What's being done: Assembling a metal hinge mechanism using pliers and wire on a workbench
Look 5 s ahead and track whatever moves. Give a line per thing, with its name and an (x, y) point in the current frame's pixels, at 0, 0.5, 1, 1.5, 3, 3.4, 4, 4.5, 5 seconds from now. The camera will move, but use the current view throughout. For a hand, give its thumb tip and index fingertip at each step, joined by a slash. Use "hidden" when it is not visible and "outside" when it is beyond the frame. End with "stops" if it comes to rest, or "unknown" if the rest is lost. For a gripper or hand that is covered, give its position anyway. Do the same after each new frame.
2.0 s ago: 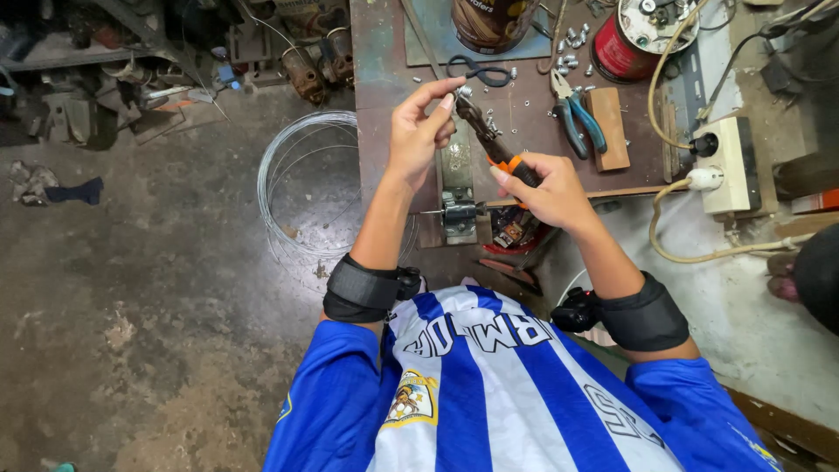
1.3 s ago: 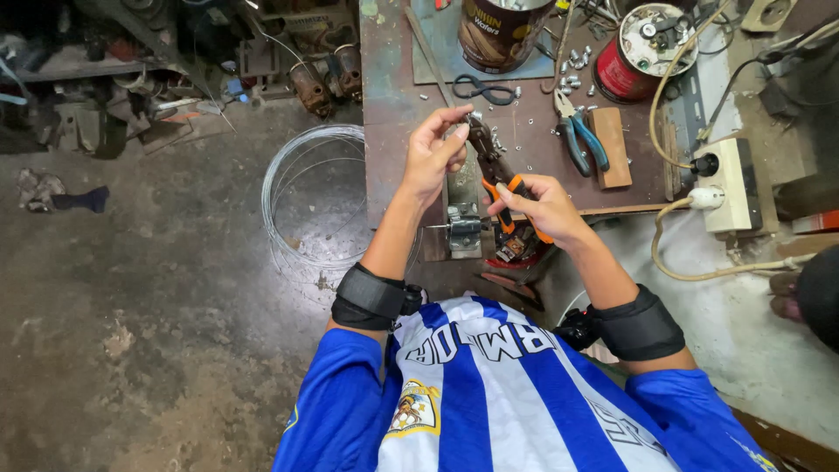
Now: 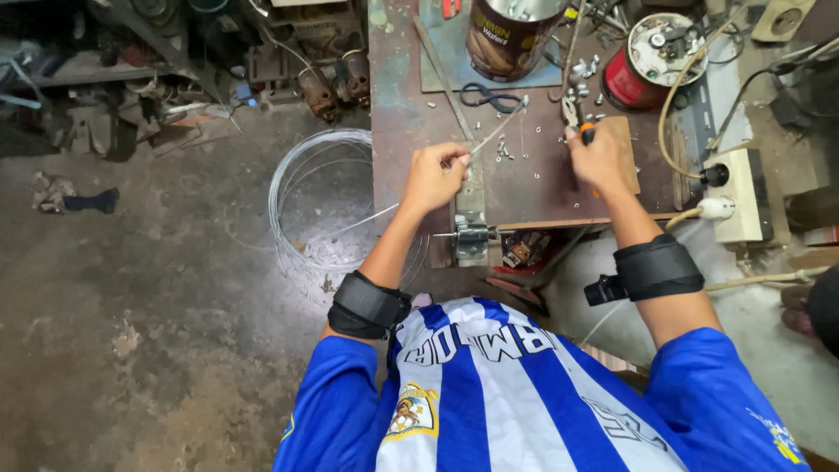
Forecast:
orange and black pliers: (579, 131) (578, 119) (568, 114) (570, 117) (554, 120) stops
length of thin silver wire: (452, 163) (417, 169) (430, 181) (430, 183) (423, 225) (361, 211) (407, 206) (439, 210) (443, 211)
metal crank handle of winding jig: (506, 232) (506, 232) (506, 232) (506, 232) (506, 232) (484, 207) (481, 210) (487, 201) (487, 193)
left hand: (464, 160)/(468, 158) (420, 175)/(424, 166) (433, 185)/(431, 189) (433, 185)/(431, 197) (268, 157)/(269, 147) (295, 223)/(299, 235) (406, 211)/(405, 204) (440, 213)/(432, 204) (446, 213)/(446, 202)
right hand: (569, 131)/(589, 132) (564, 133)/(597, 111) (560, 130)/(595, 106) (559, 135)/(602, 97) (483, 219)/(486, 212) (487, 221)/(493, 215) (484, 229)/(488, 213) (497, 211)/(488, 203) (497, 196)/(492, 189)

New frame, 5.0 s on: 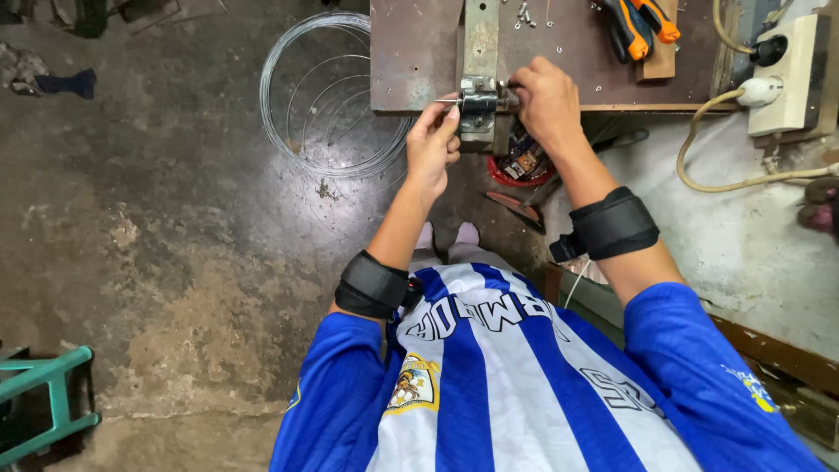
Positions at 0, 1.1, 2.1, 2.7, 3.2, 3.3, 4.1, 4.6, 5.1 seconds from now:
length of thin silver wire: (452, 110) (456, 110) (451, 117) (444, 122) (442, 124) (443, 123) stops
metal crank handle of winding jig: (509, 89) (509, 73) (510, 112) (514, 82) (495, 77) (498, 99) (503, 77) (520, 143) (508, 130)
left hand: (456, 112)/(457, 97) (459, 119)/(459, 98) (454, 120)/(454, 114) (447, 123)/(452, 122) (444, 125)/(451, 125) (444, 123)/(451, 126) (447, 119)/(453, 122) (451, 121)/(455, 128) (449, 114)/(456, 115)
right hand: (520, 91)/(515, 81) (530, 75)/(519, 71) (519, 139)/(515, 132) (557, 96)/(535, 81) (521, 82)/(507, 75) (522, 103)/(506, 96) (523, 77)/(517, 72) (547, 163)/(538, 154) (519, 142)/(511, 137)

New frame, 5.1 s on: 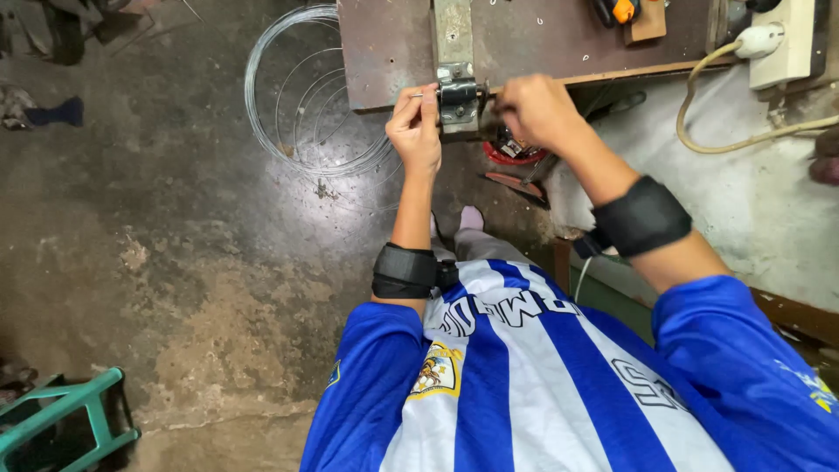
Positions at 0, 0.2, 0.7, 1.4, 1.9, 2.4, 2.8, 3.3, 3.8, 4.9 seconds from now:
metal crank handle of winding jig: (493, 102) (499, 149) (487, 70) (486, 33) (507, 83) (491, 145) (494, 20) (515, 83) (495, 146) (495, 33)
right hand: (507, 113)/(499, 109) (520, 161)/(517, 150) (510, 70)/(508, 70) (521, 30)/(504, 31) (545, 93)/(525, 90) (509, 153)/(510, 150) (519, 26)/(509, 23) (541, 89)/(540, 84) (522, 156)/(511, 147) (520, 36)/(520, 27)

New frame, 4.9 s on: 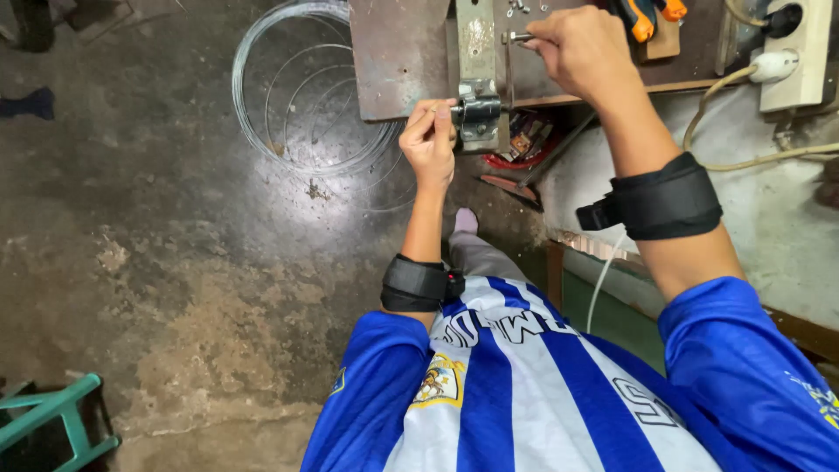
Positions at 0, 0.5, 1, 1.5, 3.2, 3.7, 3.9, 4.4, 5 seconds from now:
metal crank handle of winding jig: (509, 38) (503, 129) (505, 124) (516, 157) (504, 47) (515, 158) (521, 79) (502, 105) (503, 36)
left hand: (444, 104)/(454, 104) (429, 107)/(445, 102) (439, 123)/(447, 102) (438, 123)/(445, 105) (442, 121)/(449, 107) stops
right hand: (535, 42)/(535, 33) (518, 136)/(515, 130) (517, 134)/(512, 126) (554, 168)/(545, 153) (531, 54)/(537, 49) (541, 166)/(541, 153) (558, 92)/(562, 83) (522, 126)/(525, 125) (544, 47)/(545, 45)

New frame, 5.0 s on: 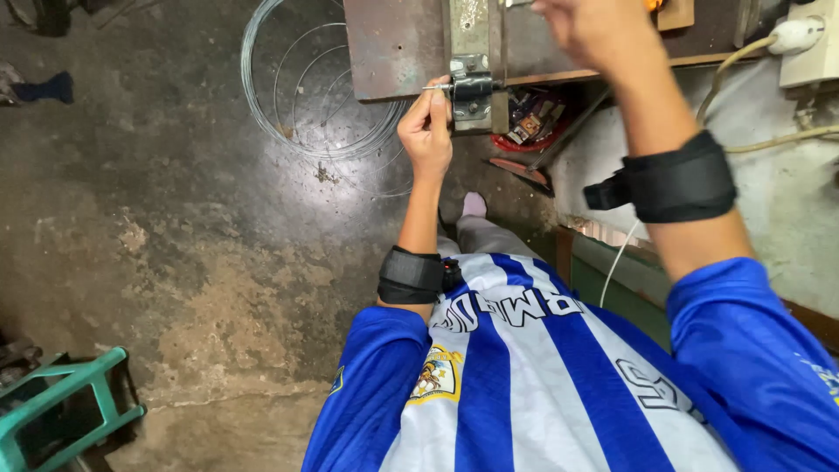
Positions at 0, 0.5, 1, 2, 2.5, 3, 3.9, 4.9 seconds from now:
metal crank handle of winding jig: (506, 5) (522, 115) (509, 84) (519, 132) (510, 73) (519, 31) (498, 14) (497, 96)
right hand: (550, 17)/(550, 14) (561, 124)/(558, 115) (534, 112)/(530, 108) (548, 137)/(544, 126) (527, 77)/(527, 75) (562, 43)/(562, 33) (533, 18)/(536, 12) unknown

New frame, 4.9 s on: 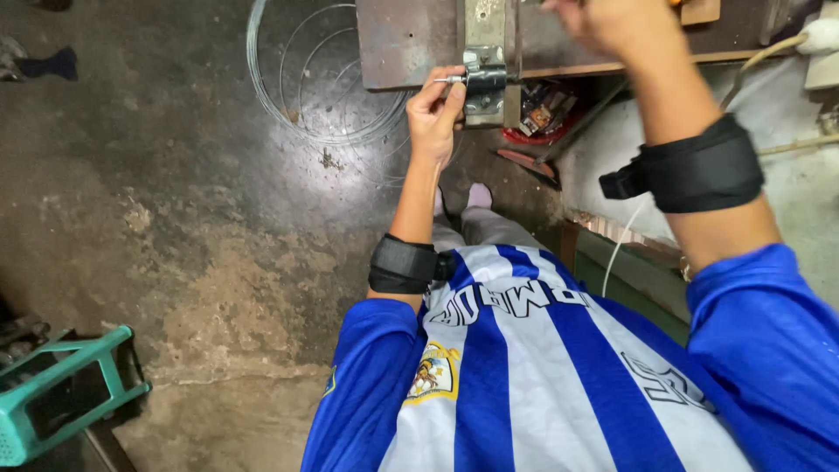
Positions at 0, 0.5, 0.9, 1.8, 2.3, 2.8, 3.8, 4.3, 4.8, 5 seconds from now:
metal crank handle of winding jig: (511, 90) (510, 125) (538, 90) (520, 86) (531, 115) (539, 96) (546, 6) (522, 14) (522, 85) (513, 136)

